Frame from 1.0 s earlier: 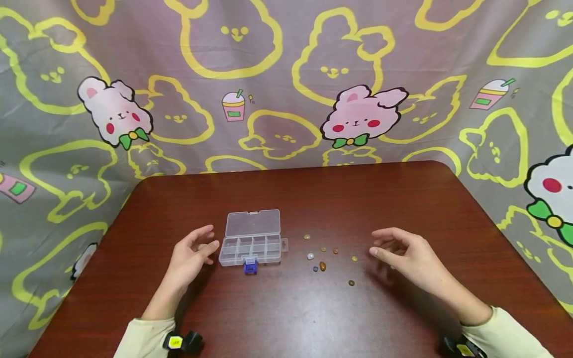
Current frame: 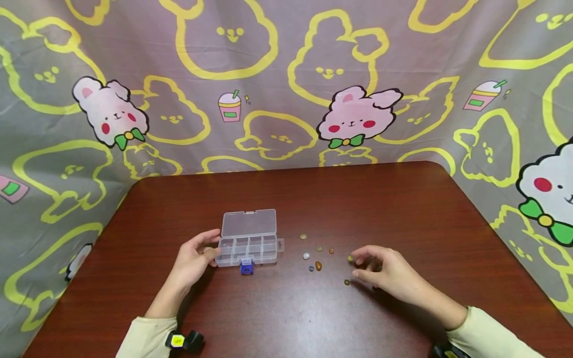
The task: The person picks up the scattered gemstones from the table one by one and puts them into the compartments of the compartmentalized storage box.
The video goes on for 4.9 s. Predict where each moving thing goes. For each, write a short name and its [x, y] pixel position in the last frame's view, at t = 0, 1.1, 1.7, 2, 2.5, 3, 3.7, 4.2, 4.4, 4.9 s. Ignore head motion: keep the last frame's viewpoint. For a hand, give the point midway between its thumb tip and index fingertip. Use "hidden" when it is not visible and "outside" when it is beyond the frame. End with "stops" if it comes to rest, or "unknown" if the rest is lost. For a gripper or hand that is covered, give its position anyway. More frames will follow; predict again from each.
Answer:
dark olive-brown gemstone: [346, 282] [346, 282] [346, 282] [345, 281] [344, 281] [343, 281] [328, 276] [314, 268] [310, 266] [300, 260]
right hand: [351, 268] [346, 275] [344, 281] [343, 282] [345, 283] [344, 285] [328, 279] [315, 272] [310, 270] [300, 263]

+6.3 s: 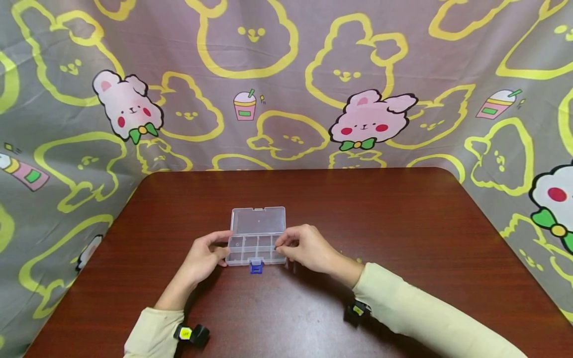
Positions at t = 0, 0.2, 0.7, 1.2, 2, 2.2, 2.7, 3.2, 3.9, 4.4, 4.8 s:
dark olive-brown gemstone: [277, 248] [271, 246] [258, 241] [247, 239] [240, 238] [239, 237] [239, 236] [238, 242] stops
right hand: [276, 250] [271, 249] [258, 243] [246, 242] [239, 239] [238, 239] [238, 237] [240, 236] [262, 245] [284, 258] [307, 266]

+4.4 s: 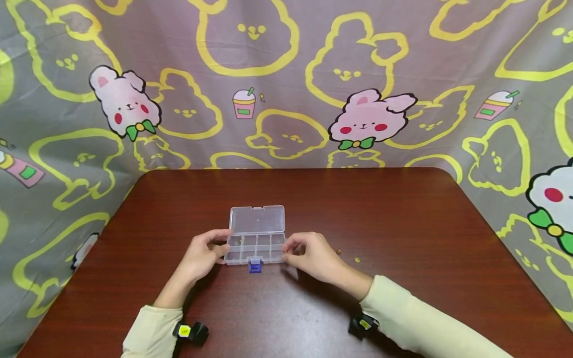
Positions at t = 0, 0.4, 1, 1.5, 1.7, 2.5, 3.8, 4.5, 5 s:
yellow-green gemstone: [357, 260] [357, 260] [357, 260] [357, 260] [357, 260] [358, 259] [356, 256] [352, 255] [347, 252]
right hand: [283, 257] [306, 265] [343, 270] [357, 270] [359, 263] [358, 262] [356, 258] [354, 257] [348, 255]

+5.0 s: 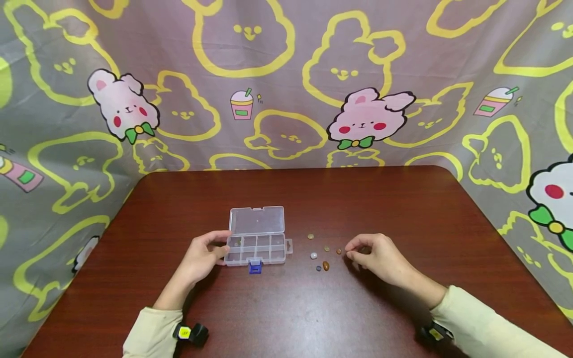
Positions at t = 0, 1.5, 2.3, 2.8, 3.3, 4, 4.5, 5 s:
yellow-green gemstone: [346, 252] [299, 245] [274, 238] [260, 239] [252, 237] [246, 237] [244, 243] [244, 243]
right hand: [347, 255] [299, 248] [275, 242] [260, 242] [251, 241] [245, 241] [247, 240] [264, 238]

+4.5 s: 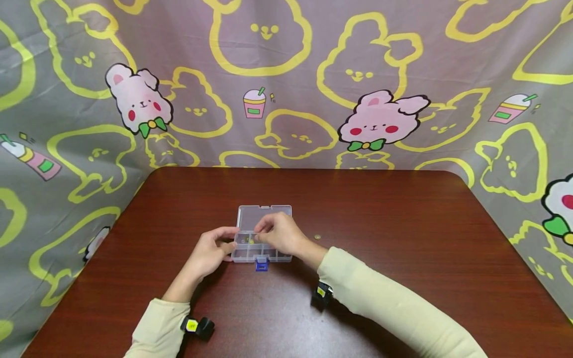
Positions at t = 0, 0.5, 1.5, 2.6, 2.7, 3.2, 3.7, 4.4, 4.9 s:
right hand: [255, 237] [272, 236] [310, 250] [333, 270] stops

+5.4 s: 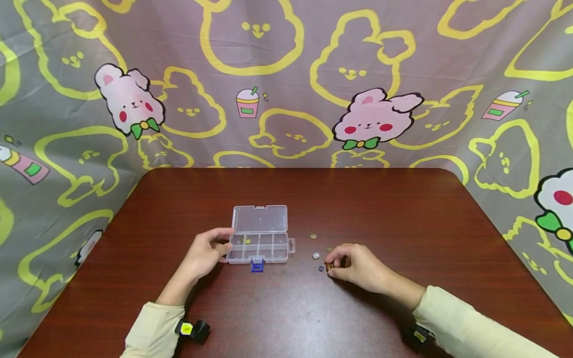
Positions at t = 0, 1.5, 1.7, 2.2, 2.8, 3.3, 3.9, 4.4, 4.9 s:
oval amber gemstone: [329, 266] [313, 256] [312, 253] [305, 247] [295, 241] [286, 238] [274, 234] [268, 233] [266, 234]
right hand: [328, 271] [313, 260] [311, 257] [305, 251] [293, 245] [284, 243] [272, 239] [265, 238] [264, 239]

